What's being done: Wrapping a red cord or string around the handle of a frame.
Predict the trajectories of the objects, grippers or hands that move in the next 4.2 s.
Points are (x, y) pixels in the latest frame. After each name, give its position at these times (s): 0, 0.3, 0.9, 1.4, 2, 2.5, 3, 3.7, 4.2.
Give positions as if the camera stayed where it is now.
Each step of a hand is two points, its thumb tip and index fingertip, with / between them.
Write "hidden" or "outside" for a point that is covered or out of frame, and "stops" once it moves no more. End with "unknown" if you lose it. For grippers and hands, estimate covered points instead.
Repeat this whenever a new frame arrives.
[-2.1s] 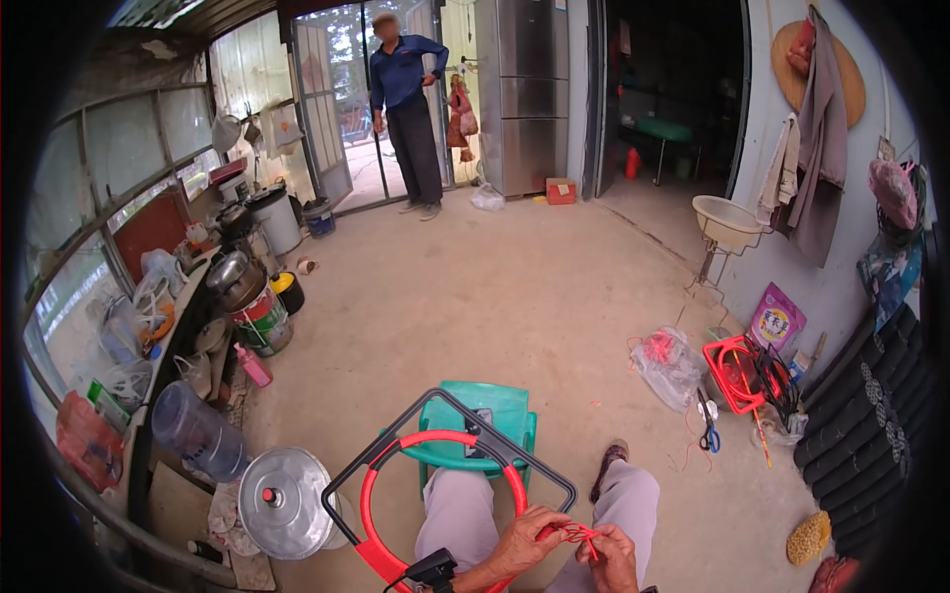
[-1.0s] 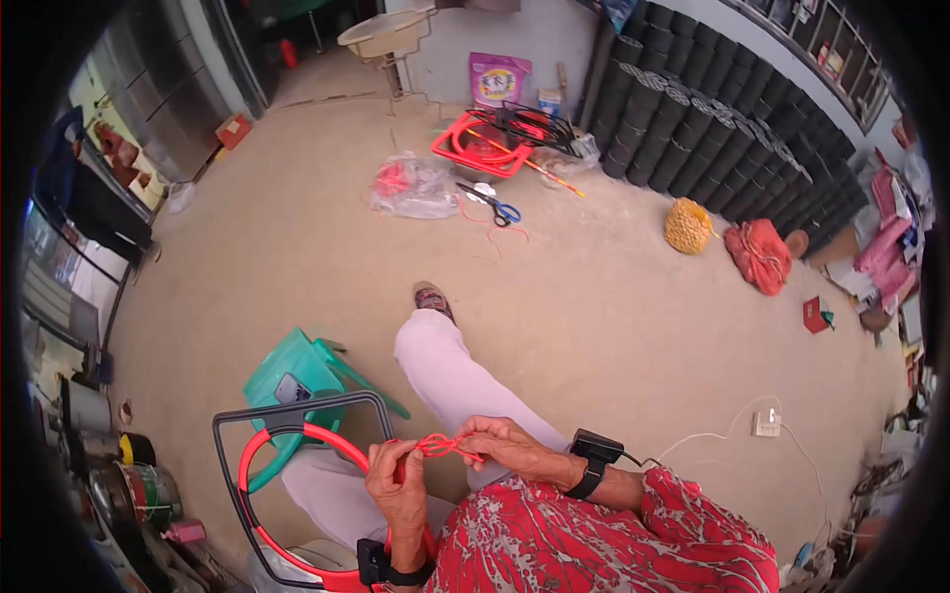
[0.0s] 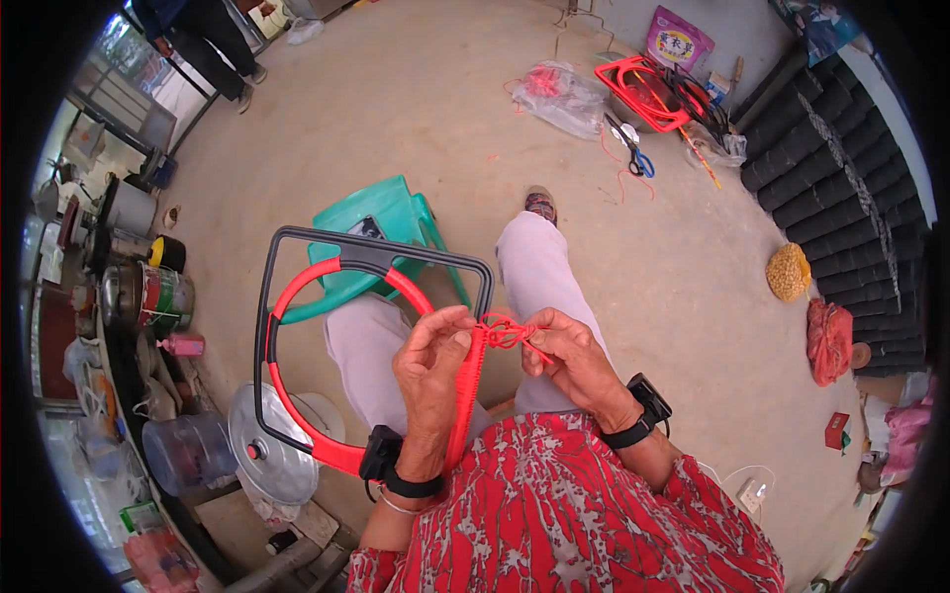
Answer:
red cord: (503, 334) (511, 331) (503, 325) (495, 319) (514, 325) (450, 320) (429, 321) (436, 332) (425, 340)
left hand: (469, 336)/(467, 313) (502, 347)/(494, 317) (507, 341)/(500, 330) (504, 336)/(497, 330) (505, 346)/(498, 341) (446, 323)/(446, 312) (415, 323)/(423, 310) (421, 340)/(421, 321) (388, 326)/(403, 319)
right hand: (539, 331)/(528, 329) (536, 335)/(527, 328) (529, 327)/(524, 311) (511, 334)/(517, 320) (540, 291)/(549, 288) (592, 284)/(590, 281) (535, 329)/(528, 331) (517, 314)/(500, 319) (515, 349)/(501, 350)

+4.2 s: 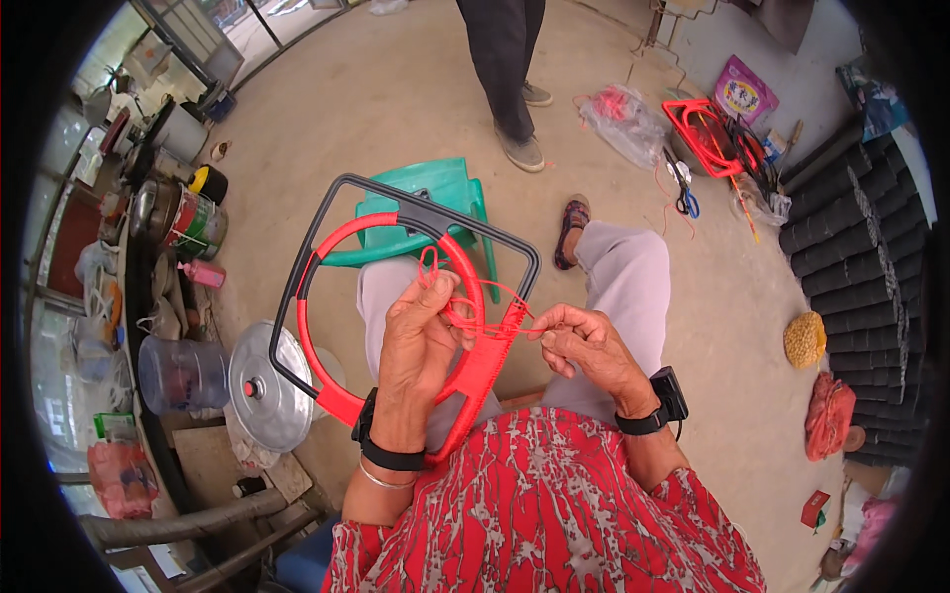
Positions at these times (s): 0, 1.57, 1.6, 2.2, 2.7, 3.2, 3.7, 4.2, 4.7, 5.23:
red and black frame: (398, 314) (398, 314) (398, 314) (398, 314) (398, 302) (391, 311) (395, 305) (350, 332) (340, 350) (306, 378)
red cord: (466, 307) (488, 299) (487, 296) (467, 305) (483, 284) (465, 286) (472, 292) (447, 327) (447, 367) (459, 365)
left hand: (436, 282)/(451, 280) (504, 320)/(500, 312) (502, 317)/(498, 309) (442, 312)/(442, 303) (466, 311)/(476, 301) (475, 296)/(490, 296) (515, 353)/(527, 319) (525, 371)/(527, 336) (523, 387)/(532, 348) (499, 388)/(515, 352)
right hand: (547, 336)/(533, 335) (537, 339)/(524, 337) (537, 340)/(523, 338) (553, 322)/(540, 317) (522, 332)/(515, 335) (512, 338)/(511, 312) (547, 345)/(541, 334) (544, 320)/(524, 301) (532, 333)/(515, 325) (530, 334)/(485, 321)

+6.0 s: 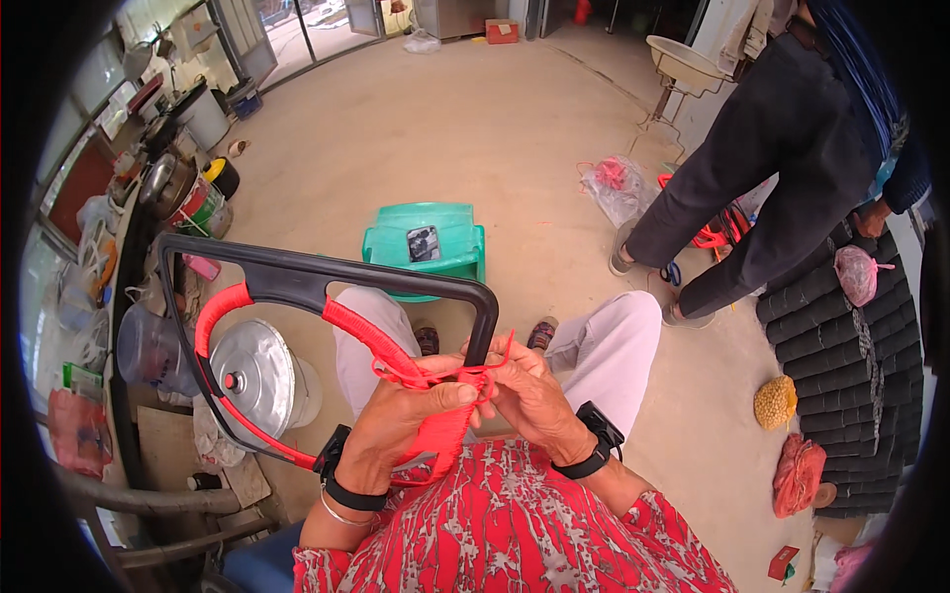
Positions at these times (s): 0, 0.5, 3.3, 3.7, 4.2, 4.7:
red and black frame: (319, 363) (262, 373) (300, 388) (300, 382) (294, 377) (278, 402)
red cord: (433, 375) (365, 358) (442, 371) (440, 364) (420, 358) (360, 358)
left hand: (475, 388)/(488, 377) (379, 368)/(388, 355) (492, 385)/(500, 375) (489, 376)/(498, 366) (463, 367)/(474, 358) (403, 361)/(417, 350)
right hand: (494, 361)/(470, 346) (448, 279)/(436, 244) unknown

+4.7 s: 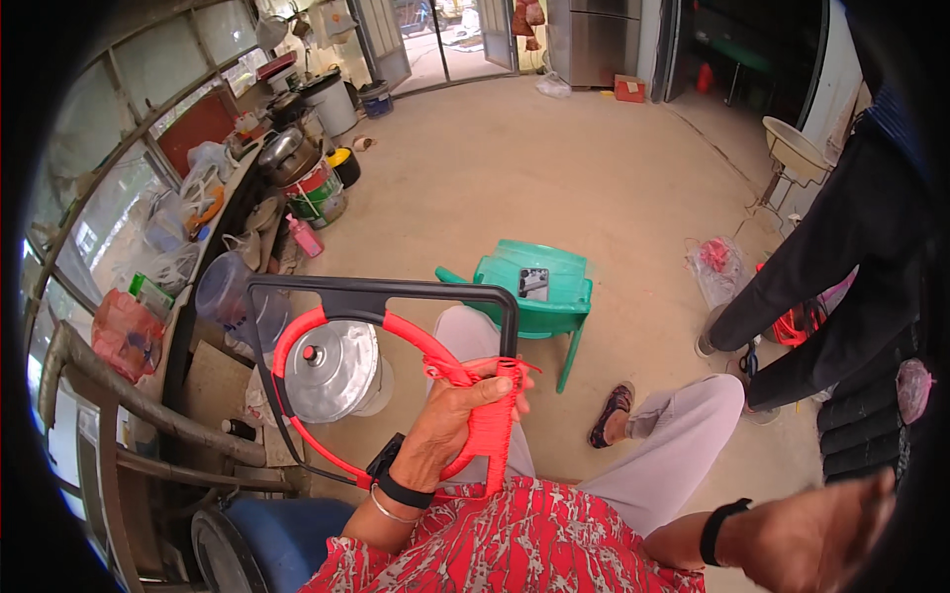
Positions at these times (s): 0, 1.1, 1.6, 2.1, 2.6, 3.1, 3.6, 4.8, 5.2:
red and black frame: (383, 385) (399, 361) (447, 366) (517, 324) (493, 294) (485, 316) (508, 337) (602, 384) (616, 391)
red cord: (472, 371) (477, 375) (536, 395) (596, 373) (555, 327) (560, 340) (570, 368) (629, 388) (639, 394)
small green plastic chair: (531, 291) (517, 285) (518, 269) stops
left hand: (512, 384)/(524, 378) (500, 387)/(509, 380) (565, 412)/(564, 404) (627, 402)/(622, 394) (584, 343)/(575, 342) (590, 361)/(585, 367) (590, 384)/(585, 380) (635, 409)/(630, 394) (642, 414)/(636, 401)

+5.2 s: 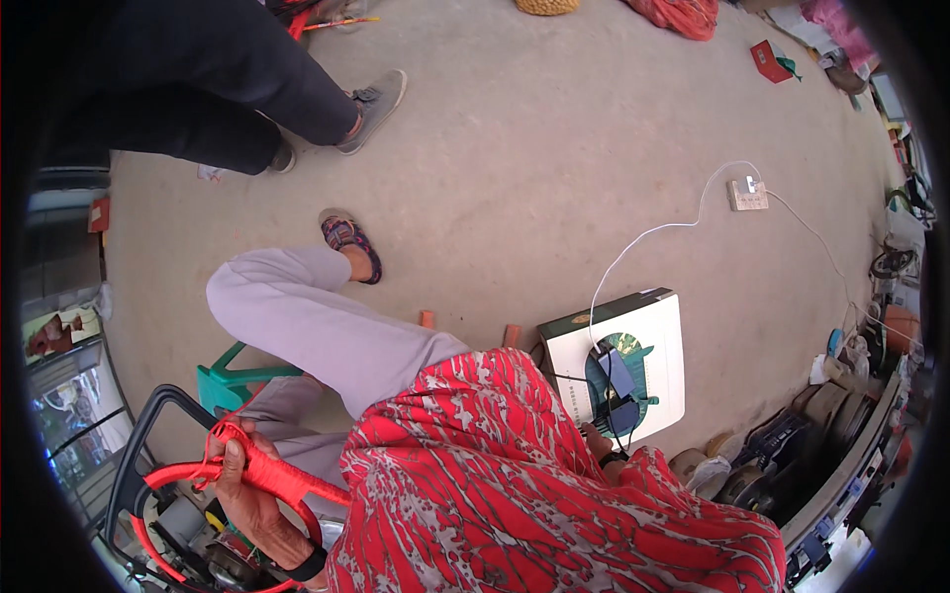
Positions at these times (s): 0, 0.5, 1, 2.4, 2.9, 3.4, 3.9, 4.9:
red and black frame: (211, 504) (212, 495) (213, 479) (212, 469) (214, 474) (220, 473) (223, 478) (219, 482)
red cord: (217, 448) (219, 443) (224, 428) (197, 422) (198, 424) (206, 425) (210, 430) (198, 431)
white and green cardboard box: (616, 368) (620, 362) (616, 364) (609, 357) stops
left hand: (233, 443)/(235, 423) (233, 440)/(237, 420) (234, 430)/(238, 408) (206, 422)/(206, 393) (211, 426)/(208, 396) (214, 427)/(213, 400) (217, 431)/(216, 405) (204, 433)/(204, 407)
right hand: (581, 426)/(585, 432) (604, 416)/(605, 417) (611, 400)/(613, 402) (674, 320)/(677, 316) (709, 241)/(732, 238) (713, 237)/(731, 236) (718, 228)/(736, 227) (674, 316)/(673, 320)

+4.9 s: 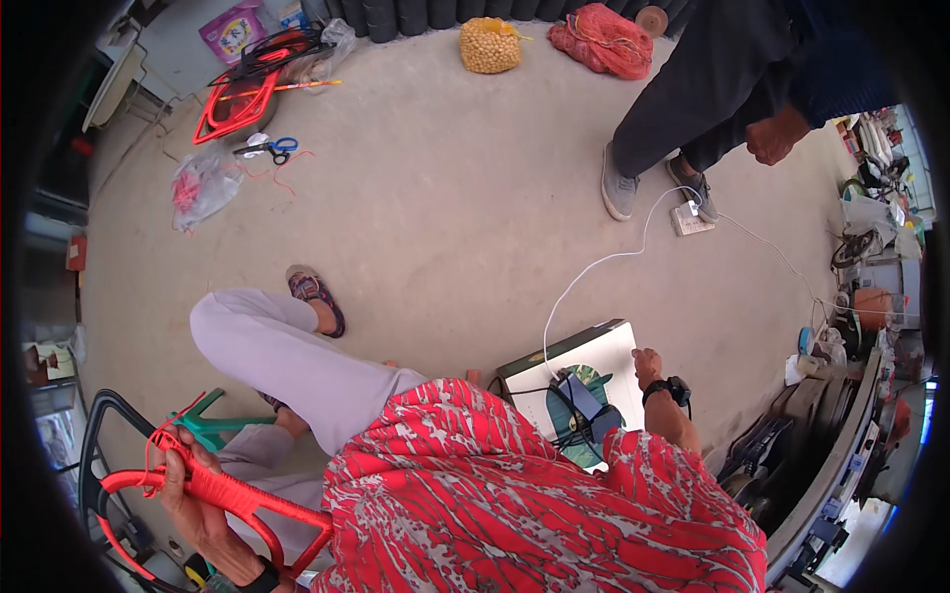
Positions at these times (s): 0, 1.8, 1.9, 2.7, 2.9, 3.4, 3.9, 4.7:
red and black frame: (181, 507) (188, 501) (188, 498) (191, 485) (190, 484) (191, 471) stops
red cord: (162, 449) (164, 439) (165, 437) (171, 427) stops
white charger with cable: (692, 209) (692, 209) (692, 209) (611, 315) (605, 317) (635, 351) (624, 347) (622, 333)
left hand: (168, 451)/(169, 426) (174, 443)/(175, 417) (174, 442)/(176, 416) (177, 434)/(181, 410) stops
right hand: (635, 351)/(634, 355) (572, 351)/(580, 336) (561, 361)/(568, 346) (590, 322)/(612, 308) (596, 310)/(610, 303) (629, 343)/(629, 337) (622, 354)/(624, 330) (625, 346)/(625, 325)

